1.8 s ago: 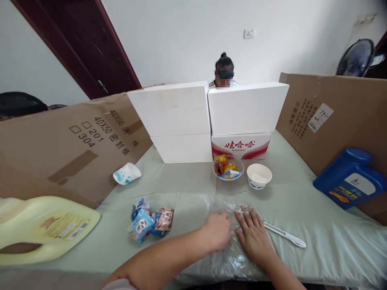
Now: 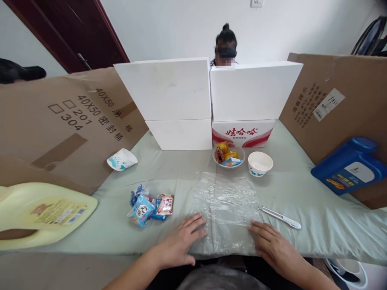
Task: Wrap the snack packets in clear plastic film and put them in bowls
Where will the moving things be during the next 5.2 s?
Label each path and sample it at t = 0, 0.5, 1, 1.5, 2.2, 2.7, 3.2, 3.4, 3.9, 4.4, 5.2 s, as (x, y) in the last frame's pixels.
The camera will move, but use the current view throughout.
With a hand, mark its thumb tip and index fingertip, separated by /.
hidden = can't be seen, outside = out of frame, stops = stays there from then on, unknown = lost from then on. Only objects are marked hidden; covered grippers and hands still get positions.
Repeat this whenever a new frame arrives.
clear plastic film: (224, 211) (222, 219) (218, 217) (221, 215) (219, 218) (225, 217) (229, 220) (229, 224) (229, 218) (229, 217) (238, 228)
left hand: (198, 258)/(208, 238) (194, 211)/(196, 212) (193, 202)/(195, 195) (217, 215)/(220, 214) (214, 219)/(215, 198) (218, 233)/(222, 210) (205, 254)/(206, 235) (197, 253)/(203, 237) (200, 217)/(201, 220) (205, 202)/(203, 201) (231, 241)/(233, 225)
right hand: (258, 251)/(253, 248) (252, 217)/(248, 217) (244, 207)/(241, 206) (245, 206)/(241, 204) (229, 227)/(227, 206) (238, 225)/(237, 205) (255, 252)/(250, 245) (260, 250)/(256, 250) (261, 221)/(257, 221) (258, 218)/(257, 213) (272, 259)/(261, 245)

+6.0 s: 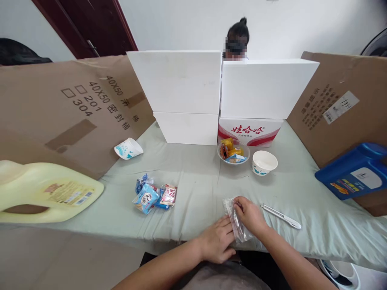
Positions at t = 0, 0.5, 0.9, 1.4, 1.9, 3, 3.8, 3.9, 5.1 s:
clear plastic film: (236, 221) (235, 223) (239, 223) (240, 221) (242, 223) (237, 214) (248, 191) (261, 165) hidden
left hand: (236, 255)/(242, 235) (230, 217)/(232, 219) (234, 218)/(239, 209) (236, 215)/(238, 202) (238, 224)/(242, 218) (237, 216)/(236, 218) (230, 215)/(235, 207) (230, 215)/(235, 208) (174, 194)/(171, 183)
right hand: (236, 204)/(233, 204) (234, 204)/(231, 203) (247, 226)/(245, 215) (244, 252)/(237, 232) (246, 245)/(236, 239) (237, 200)/(240, 202) (256, 191)/(251, 191) (264, 170)/(260, 169) unknown

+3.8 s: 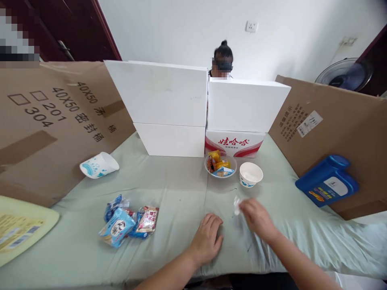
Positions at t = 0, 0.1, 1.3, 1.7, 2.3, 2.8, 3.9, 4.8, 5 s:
clear plastic film: (237, 206) (248, 178) hidden hidden hidden hidden hidden hidden hidden
clear plastic film: hidden hidden hidden (213, 214) (215, 226) (233, 233) (231, 232) (225, 231) (226, 244)
red and blue snack packets: (146, 221) (146, 221) (150, 220) (213, 220) (217, 233) (226, 234) (232, 231) (226, 231) (228, 232)
white utility knife: (270, 230) (270, 230) hidden (264, 229) (228, 234) (270, 234) stops
left hand: (219, 236)/(224, 226) (219, 236)/(224, 227) (156, 217)/(152, 204) (221, 234)/(228, 226) (215, 247)/(218, 243) (223, 235)/(225, 227) (187, 223)/(187, 222) (220, 237)/(223, 233) outside/(223, 283)
right hand: (245, 206)/(240, 206) (251, 183)/(248, 182) unknown

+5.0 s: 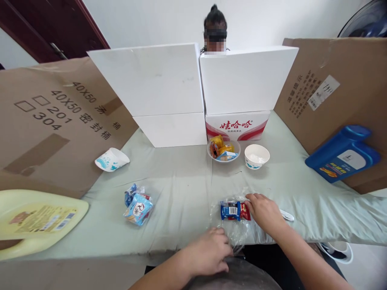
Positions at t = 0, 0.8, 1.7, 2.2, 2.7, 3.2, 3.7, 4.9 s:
clear plastic film: (233, 221) (244, 213) (242, 210) (242, 215) (219, 222) (218, 207) (221, 212) (220, 199)
red and blue snack packets: (235, 211) (245, 153) (234, 142) (229, 143) (233, 144) stops
left hand: (236, 258)/(232, 252) (231, 224)/(228, 199) (228, 223)/(228, 199) (229, 221)/(227, 199) (214, 221)/(213, 201) (197, 200)/(196, 187) (193, 235)/(196, 234) (191, 193)/(189, 185)
right hand: (246, 201)/(244, 199) (241, 152)/(240, 152) (232, 142)/(235, 138) (231, 146)/(228, 143) (220, 228)/(220, 197) (232, 199)/(239, 183) (255, 242)/(253, 236) (252, 199)/(246, 192)

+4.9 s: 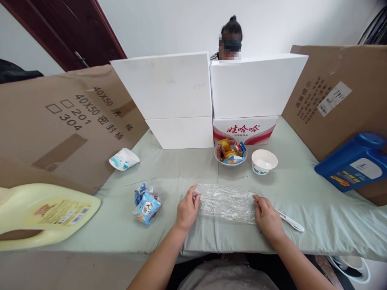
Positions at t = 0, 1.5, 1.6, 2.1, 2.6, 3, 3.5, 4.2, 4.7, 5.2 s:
clear plastic film: (226, 203) (224, 205) (224, 204) (224, 200) (221, 196) (221, 196) (222, 196) (236, 215) (233, 207) (236, 210)
left hand: (198, 196)/(196, 187) (202, 211)/(203, 196) (199, 219)/(204, 210) (191, 208)/(196, 208) (194, 190)/(196, 185) (197, 190)/(199, 185) (207, 197)/(205, 184) (230, 249)/(243, 230) (228, 226)/(229, 202) (230, 229)/(236, 218)
right hand: (259, 205)/(252, 197) (247, 224)/(245, 204) (251, 230)/(246, 216) (256, 217)/(252, 217) (248, 193)/(248, 194) (243, 192)/(245, 189) (234, 217)/(236, 193) (255, 245)/(246, 247) (231, 190)/(228, 185) (230, 191)/(228, 187)

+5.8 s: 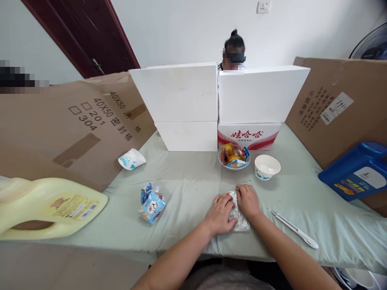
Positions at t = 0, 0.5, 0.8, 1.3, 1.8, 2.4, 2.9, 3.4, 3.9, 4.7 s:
clear plastic film: (238, 213) (238, 212) (238, 211) (237, 219) (240, 229) (234, 217) (235, 217) (237, 216) (235, 217) (261, 168)
left hand: (236, 221)/(236, 208) (233, 209)/(238, 205) (234, 214)/(240, 206) (234, 215)/(241, 211) (236, 221)/(241, 219) (229, 219)/(239, 199) (229, 219)/(240, 201) (237, 225)/(239, 225) (230, 230)/(236, 228) (224, 235)/(232, 228)
right hand: (239, 191)/(236, 187) (241, 255)/(234, 248) (241, 234)/(235, 227) (235, 253)/(232, 233) (242, 255)/(233, 248) (239, 211)/(237, 212) (242, 211)/(237, 209) (243, 207)/(242, 209) (241, 226)/(234, 225) (256, 166)/(257, 163)

